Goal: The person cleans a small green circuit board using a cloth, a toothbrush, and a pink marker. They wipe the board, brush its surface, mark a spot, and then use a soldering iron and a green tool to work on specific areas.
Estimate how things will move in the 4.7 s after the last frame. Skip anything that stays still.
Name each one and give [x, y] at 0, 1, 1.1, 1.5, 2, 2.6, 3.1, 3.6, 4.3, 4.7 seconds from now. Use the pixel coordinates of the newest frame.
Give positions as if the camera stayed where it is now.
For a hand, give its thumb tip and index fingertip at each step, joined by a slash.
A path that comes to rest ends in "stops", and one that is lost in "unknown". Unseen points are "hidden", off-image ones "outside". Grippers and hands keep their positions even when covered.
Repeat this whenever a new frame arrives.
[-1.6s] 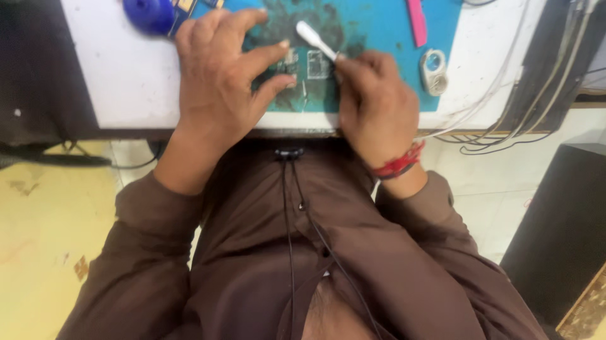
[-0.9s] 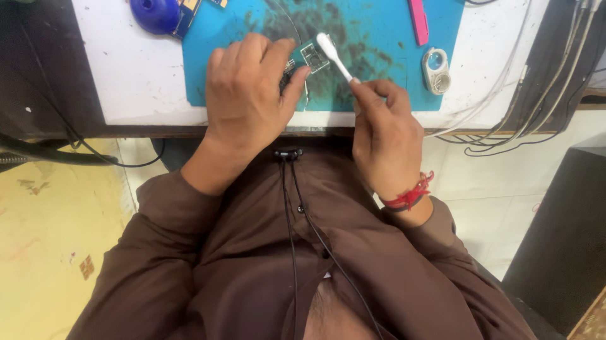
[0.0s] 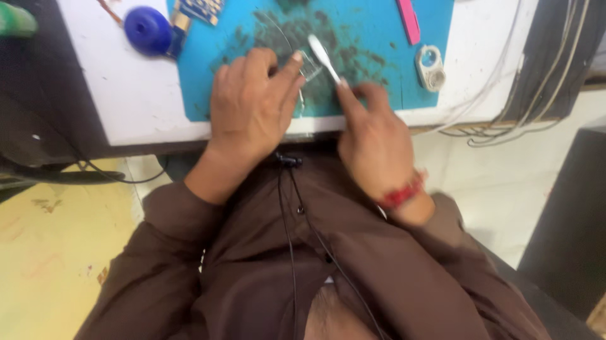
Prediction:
small green circuit board: [303, 68] [303, 67] [306, 71] [306, 64] [302, 70] [300, 69] [280, 69] [276, 63] stops
white and red toothbrush: [337, 79] [324, 59] [334, 71] [333, 45] [345, 72] [389, 34] [458, 25] stops
stained pale yellow cloth: hidden hidden hidden hidden hidden hidden hidden [348, 7] [304, 140] [290, 150]
left hand: [299, 82]/[298, 55] [299, 83]/[301, 58] [301, 83]/[302, 57] [299, 83]/[300, 57] [296, 83]/[298, 57] [293, 83]/[292, 60] [268, 75]/[270, 56] [295, 91]/[273, 48] [290, 128]/[286, 122] [280, 127]/[286, 122]
right hand: [355, 122]/[339, 78] [347, 111]/[331, 67] [353, 118]/[335, 72] [353, 83]/[345, 60] [364, 105]/[350, 79] [402, 58]/[397, 45] [374, 3]/outside outside [329, 116]/[329, 100] unknown

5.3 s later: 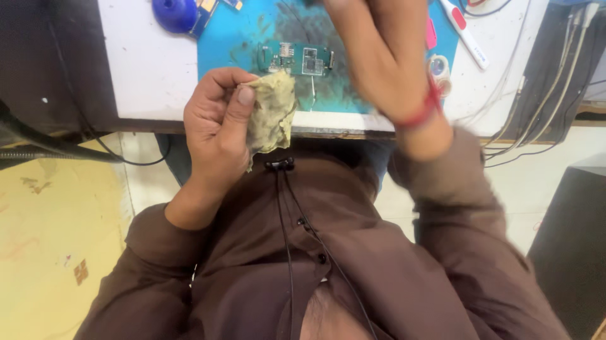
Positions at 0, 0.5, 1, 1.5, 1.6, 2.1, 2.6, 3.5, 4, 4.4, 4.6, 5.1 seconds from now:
stained pale yellow cloth: [271, 111] [285, 102] [301, 127] [300, 129] [301, 130] [303, 135] [319, 118] [323, 168] [321, 171] [315, 163] [330, 171] [352, 163]
red-handled tweezers: hidden [345, 141] [356, 111] [346, 121] [353, 114] [344, 125] [339, 139] [332, 162] [327, 176] [323, 187] [325, 193] hidden
left hand: [247, 90]/[253, 83] [263, 85]/[267, 80] [280, 102]/[285, 101] [289, 107]/[293, 106] [287, 109]/[292, 107] [288, 114]/[294, 114] [321, 147]/[321, 128] [320, 172]/[309, 166] [329, 155]/[332, 147] [323, 130]/[327, 130] [334, 148]/[335, 137] [340, 194]/[336, 166]
right hand: outside [341, 146]/[343, 130] [359, 119]/[356, 102] [355, 130]/[346, 116] [361, 120]/[352, 108] [355, 133]/[343, 120] [347, 140]/[347, 135] [339, 167]/[342, 159] [338, 153]/[318, 165] [368, 138]/[357, 121] [348, 146]/[337, 122] [360, 149]/[342, 135]

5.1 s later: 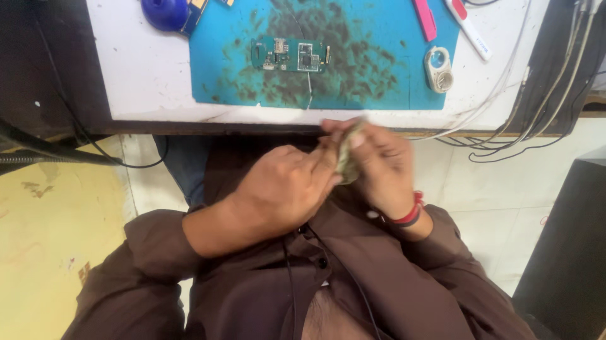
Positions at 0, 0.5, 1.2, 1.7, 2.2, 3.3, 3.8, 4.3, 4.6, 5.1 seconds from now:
small green circuit board: [291, 55] [291, 55] [303, 50] [297, 44] [298, 46] [300, 52] [299, 52] [297, 50] [299, 51] [303, 52]
stained pale yellow cloth: [348, 153] [344, 56] [333, 57] [330, 56] [329, 62] [330, 58] [328, 54] [330, 49] [331, 55] [334, 56]
left hand: [337, 185]/[332, 157] [310, 76]/[309, 45] [302, 73]/[302, 43] [304, 70]/[302, 41] [302, 69]/[301, 40] [304, 73]/[302, 45] [302, 68]/[300, 39] [301, 68]/[301, 38] [304, 68]/[303, 39] [306, 73]/[305, 45]
right hand: [356, 139]/[338, 125] [354, 65]/[347, 45] [348, 63]/[347, 57] [343, 63]/[342, 58] [338, 67]/[336, 62] [341, 66]/[341, 61] [337, 54]/[339, 52] [337, 55]/[340, 52] [339, 61]/[341, 57] [346, 62]/[347, 57]

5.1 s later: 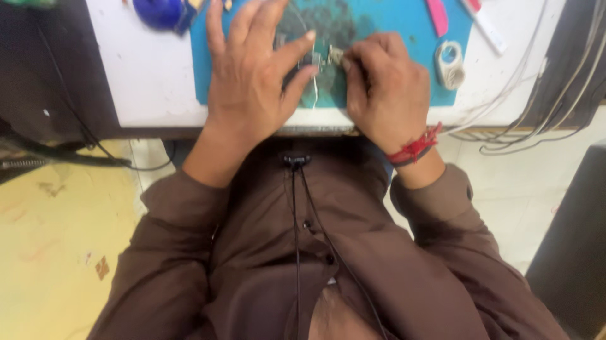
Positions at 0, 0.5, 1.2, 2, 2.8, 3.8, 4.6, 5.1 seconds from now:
small green circuit board: [304, 56] [303, 52] [287, 50] [287, 50] [287, 50] [296, 46] stops
stained pale yellow cloth: [337, 56] [334, 61] [334, 130] [343, 142] [362, 126] [332, 51] [330, 60] [326, 60]
left hand: [308, 75]/[305, 45] [304, 72]/[302, 38] [332, 122]/[335, 106] [349, 164]/[341, 96] [346, 146]/[353, 123] [305, 75]/[306, 57] stops
right hand: [350, 62]/[352, 56] [347, 68]/[346, 71] [339, 129]/[344, 117] [356, 114]/[353, 97] [365, 106]/[366, 87] [343, 60]/[345, 57] [344, 67]/[342, 68] [341, 63]/[339, 64]

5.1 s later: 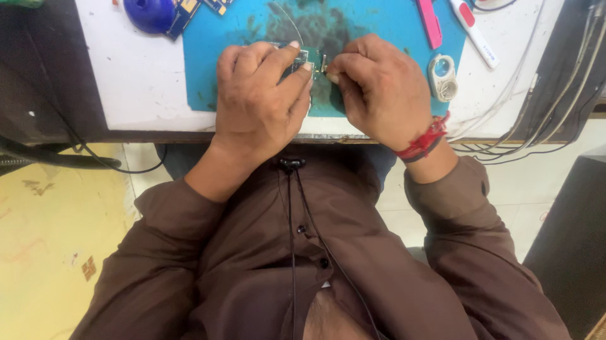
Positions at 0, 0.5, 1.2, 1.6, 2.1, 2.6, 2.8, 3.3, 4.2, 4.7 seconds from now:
small green circuit board: [296, 59] [299, 59] [302, 59] [303, 57] [303, 60] [299, 68] [300, 66] [288, 63] stops
stained pale yellow cloth: [326, 70] [326, 57] [321, 85] [321, 83] [352, 76] [348, 91] [348, 88] [320, 58] [320, 52] [312, 42]
left hand: [304, 83]/[305, 68] [303, 82]/[305, 66] [300, 82]/[306, 64] [303, 81]/[308, 61] [307, 86]/[309, 67] [300, 84]/[292, 57] [306, 84]/[300, 61] [304, 80]/[305, 57] stops
right hand: [341, 73]/[339, 74] [340, 64]/[339, 59] [333, 90]/[326, 87] [328, 88]/[324, 84] [357, 86]/[349, 72] [354, 91]/[351, 73] [357, 102]/[350, 77] [334, 86]/[327, 66] [335, 83]/[326, 60] [326, 79]/[316, 53]

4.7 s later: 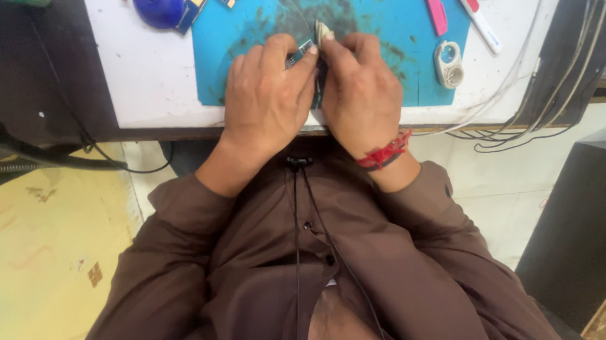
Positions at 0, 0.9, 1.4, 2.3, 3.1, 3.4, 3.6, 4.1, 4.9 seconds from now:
small green circuit board: [297, 55] [303, 56] [301, 50] [315, 55] [305, 62] [307, 62] [311, 62] [325, 32] [333, 37]
stained pale yellow cloth: [324, 35] [332, 49] [329, 43] [382, 64] [377, 76] [377, 75] [379, 76] [389, 73] [324, 67]
left hand: [315, 71]/[318, 49] [315, 76]/[317, 49] [314, 71]/[315, 47] [318, 75]/[315, 45] [313, 80]/[299, 44] [316, 82]/[300, 39] [315, 84]/[299, 62] [343, 91]/[324, 37] [298, 71]/[291, 42]
right hand: [338, 72]/[328, 45] [342, 72]/[332, 50] [340, 69]/[332, 49] [392, 61]/[398, 42] [380, 78]/[392, 59] [382, 79]/[393, 60] [384, 80]/[395, 61] [393, 77]/[407, 60] [339, 83]/[333, 67]

